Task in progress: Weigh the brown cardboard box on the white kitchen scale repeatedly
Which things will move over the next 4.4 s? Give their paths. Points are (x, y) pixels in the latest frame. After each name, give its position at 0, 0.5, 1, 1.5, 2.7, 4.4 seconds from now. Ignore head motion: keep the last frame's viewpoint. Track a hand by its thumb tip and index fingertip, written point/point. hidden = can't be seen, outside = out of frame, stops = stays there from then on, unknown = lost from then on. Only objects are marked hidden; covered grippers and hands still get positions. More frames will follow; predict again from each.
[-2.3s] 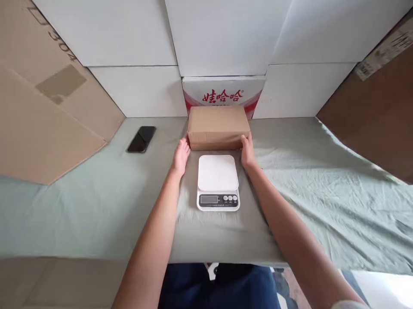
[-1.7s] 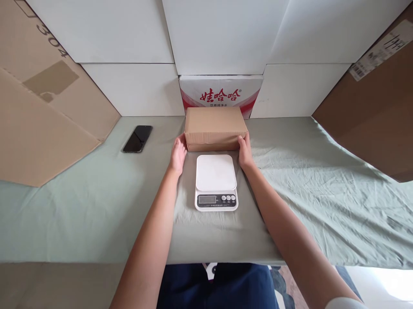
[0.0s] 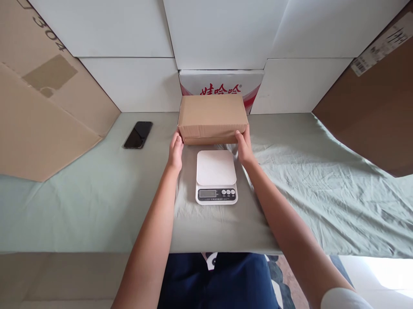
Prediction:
small brown cardboard box: (213, 119) (223, 146) stops
left hand: (178, 135)/(186, 126) (168, 178)/(184, 157) (166, 177)/(181, 159) (165, 177)/(181, 160) (146, 173)/(160, 153) (169, 175)/(178, 155)
right hand: (238, 130)/(240, 115) (254, 167)/(263, 142) (252, 170)/(257, 147) (252, 171)/(260, 146) (284, 159)/(276, 146) unknown

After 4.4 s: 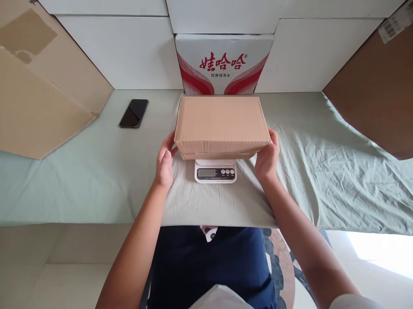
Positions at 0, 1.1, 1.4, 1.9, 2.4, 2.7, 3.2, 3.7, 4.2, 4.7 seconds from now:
small brown cardboard box: (222, 127) (220, 99) (220, 102) (218, 102) (221, 97) (224, 108) (218, 126) stops
left hand: (166, 152)/(176, 132) (182, 108)/(193, 106) (187, 109)/(194, 109) (178, 108)/(183, 102) (181, 106)/(191, 102) (173, 130)/(187, 121) (170, 156)/(183, 146) (173, 155)/(185, 144) (174, 156)/(184, 142) (167, 153)/(174, 133)

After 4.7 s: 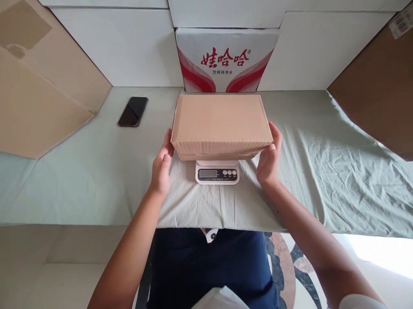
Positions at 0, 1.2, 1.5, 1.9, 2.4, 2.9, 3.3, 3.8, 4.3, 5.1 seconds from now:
small brown cardboard box: (221, 127) (219, 97) (219, 101) (219, 101) (216, 98) (218, 129) stops
left hand: (167, 154)/(174, 133) (183, 104)/(191, 103) (186, 108)/(195, 106) (182, 106)/(191, 103) (170, 115)/(185, 109) (169, 162)/(186, 150) (172, 161)/(186, 146) (174, 160)/(188, 144) (168, 159)/(177, 137) (160, 158)/(164, 135)
right hand: (270, 146)/(269, 124) (247, 106)/(249, 95) (247, 109)/(247, 98) (248, 108)/(243, 99) (250, 115)/(248, 95) (253, 156)/(251, 134) (256, 158)/(254, 133) (255, 156)/(255, 132) (261, 154)/(263, 130) (278, 143)/(272, 128)

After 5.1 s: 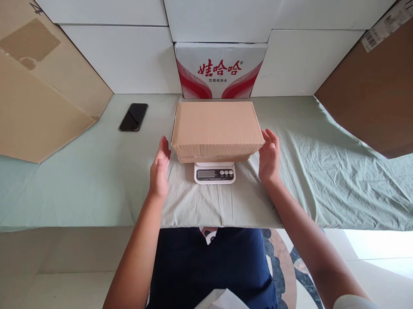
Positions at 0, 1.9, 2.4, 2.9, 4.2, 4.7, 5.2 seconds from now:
small brown cardboard box: (217, 131) (215, 103) (215, 107) stops
right hand: (270, 143)/(265, 130) (234, 113)/(238, 106) (229, 149)/(242, 121) (222, 172)/(228, 137) (239, 120)/(238, 111) (232, 125)/(235, 111) (232, 124)/(234, 112)

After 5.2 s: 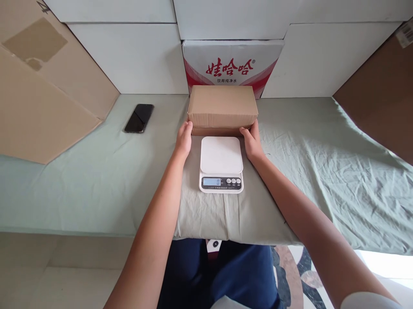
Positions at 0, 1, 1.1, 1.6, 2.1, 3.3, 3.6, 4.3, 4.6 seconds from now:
small brown cardboard box: (223, 110) (226, 127) (226, 132) (226, 138) (228, 137) (228, 138) (227, 138) (231, 98) (224, 106)
left hand: (190, 121)/(195, 123) (176, 156)/(188, 151) (178, 162)/(189, 155) (180, 164)/(189, 158) (183, 163)/(191, 156) (173, 159)/(178, 141) (173, 162)/(179, 144) (186, 117)/(196, 113) (189, 116)/(196, 115)
right hand: (241, 129)/(244, 116) (254, 157)/(268, 126) (254, 160)/(269, 130) (252, 164)/(270, 133) (255, 164)/(273, 132) (285, 151)/(274, 142) (277, 156)/(267, 144) (264, 115)/(262, 104) (250, 117)/(251, 111)

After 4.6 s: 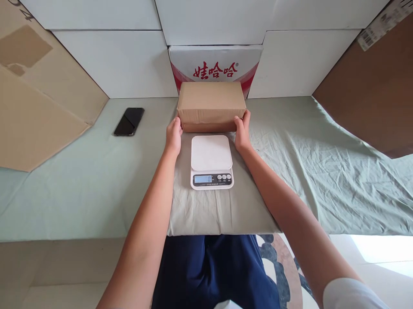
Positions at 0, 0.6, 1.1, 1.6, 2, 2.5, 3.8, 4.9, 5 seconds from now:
small brown cardboard box: (212, 106) (212, 109) (212, 110) (213, 109) (212, 115) (215, 132) stops
left hand: (178, 117)/(185, 116) (163, 115)/(170, 110) (180, 121)/(188, 118) (181, 122)/(187, 117) (165, 153)/(172, 132) (167, 166)/(175, 148) (155, 165)/(159, 146) (158, 162)/(163, 146) (158, 163)/(163, 146)
right hand: (236, 115)/(237, 110) (244, 118)/(247, 110) (236, 121)/(234, 114) (232, 121)/(234, 110) (238, 154)/(247, 123) (243, 161)/(249, 139) (262, 150)/(265, 137) (274, 143)/(265, 141) (274, 143)/(266, 141)

